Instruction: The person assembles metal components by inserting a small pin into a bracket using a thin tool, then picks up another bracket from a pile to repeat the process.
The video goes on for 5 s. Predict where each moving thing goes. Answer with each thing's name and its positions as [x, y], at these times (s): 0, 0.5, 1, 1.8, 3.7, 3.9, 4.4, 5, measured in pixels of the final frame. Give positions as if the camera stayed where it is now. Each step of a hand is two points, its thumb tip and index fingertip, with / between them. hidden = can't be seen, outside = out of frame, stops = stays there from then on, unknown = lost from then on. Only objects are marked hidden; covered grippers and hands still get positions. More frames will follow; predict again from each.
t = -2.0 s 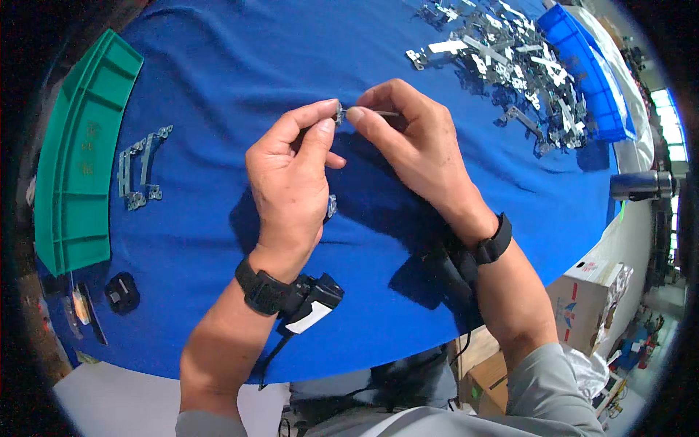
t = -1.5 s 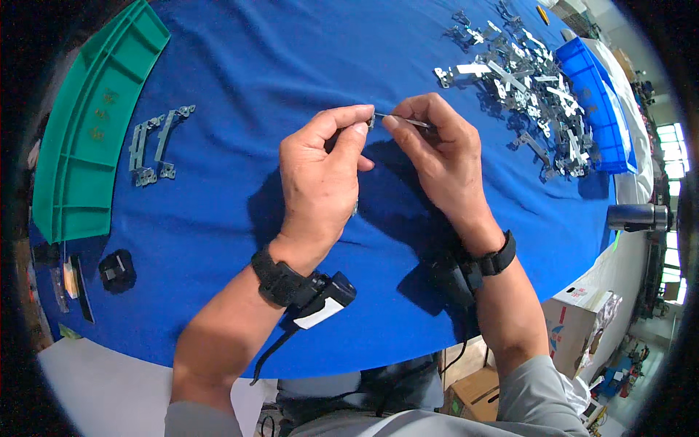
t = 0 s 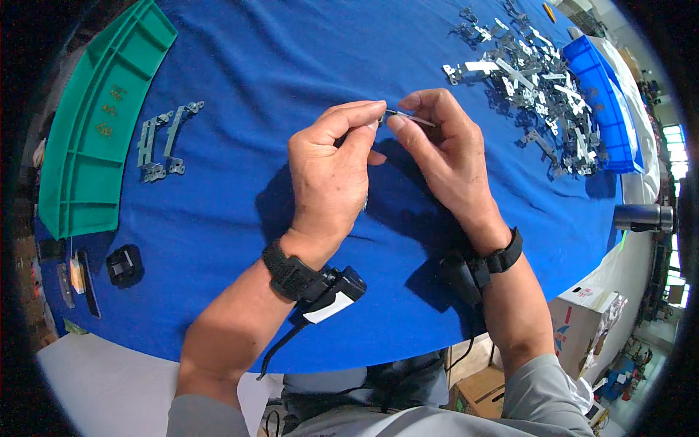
thin metal tool: [412, 118] [410, 117] [412, 118] [391, 111] [413, 118] [392, 111] [413, 117] [412, 117]

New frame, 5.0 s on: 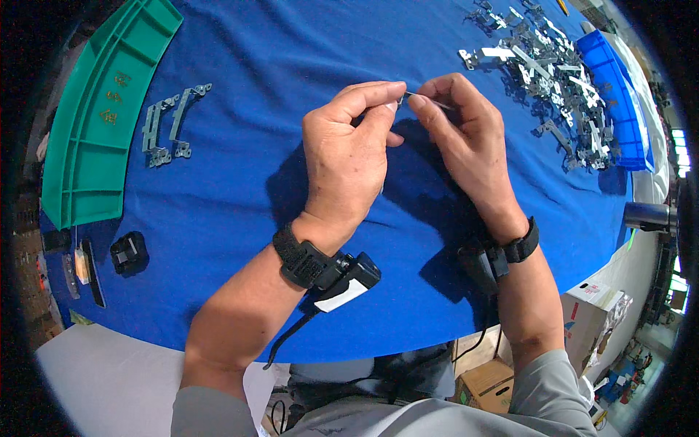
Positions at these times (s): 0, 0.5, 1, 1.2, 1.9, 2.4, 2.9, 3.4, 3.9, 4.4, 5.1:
silver metal bracket: [400, 102] [391, 107] [415, 111] [407, 101] [380, 138] [375, 135] [397, 84] [397, 84] [397, 83] [387, 106] [373, 136]
thin metal tool: [429, 101] [452, 86] [446, 70] [448, 68] [429, 98] [434, 98] [429, 99] [428, 99] [426, 98] [403, 92] [399, 94]
left hand: [394, 101]/[404, 85] [361, 70]/[387, 68] [394, 85]/[380, 56] [387, 81]/[365, 45] [396, 94]/[391, 77] [394, 85]/[391, 76] [398, 91]/[395, 81] stops
right hand: [416, 101]/[424, 99] [436, 82]/[435, 81] [451, 75]/[442, 81] [456, 71]/[445, 76] [418, 101]/[421, 94] [424, 93]/[435, 97] [410, 97]/[414, 93] [413, 99]/[418, 95] [411, 97]/[415, 91] [410, 96]/[417, 99] [408, 99]/[417, 102]

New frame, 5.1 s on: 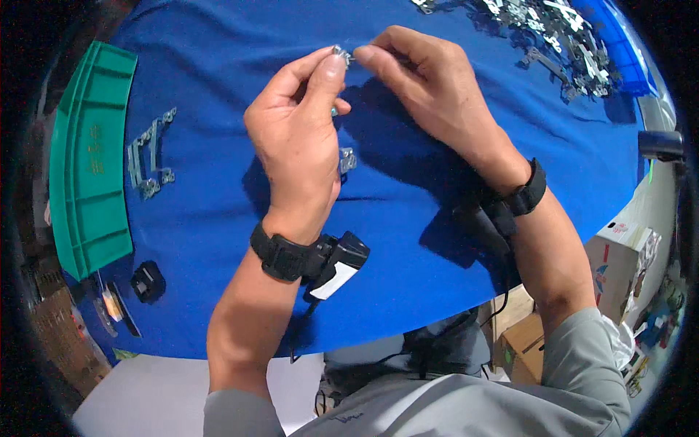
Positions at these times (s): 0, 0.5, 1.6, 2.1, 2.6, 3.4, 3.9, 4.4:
thin metal tool: [354, 59] [377, 62] [380, 60] [379, 59] [384, 61] [378, 61] [377, 60] [373, 66]

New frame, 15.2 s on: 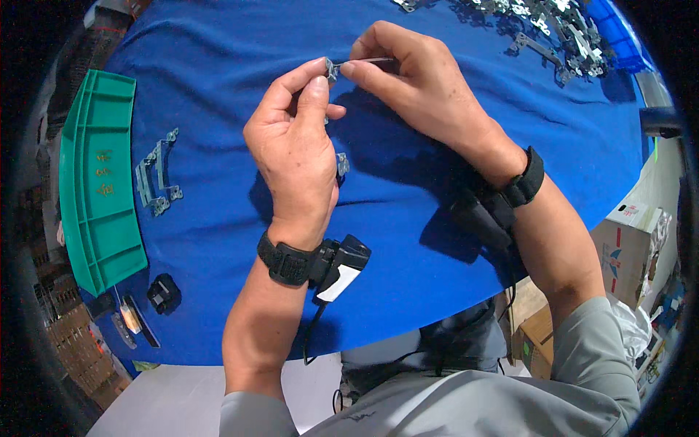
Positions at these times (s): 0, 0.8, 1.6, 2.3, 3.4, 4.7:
silver metal bracket: [327, 120] [327, 121] [331, 74] stops

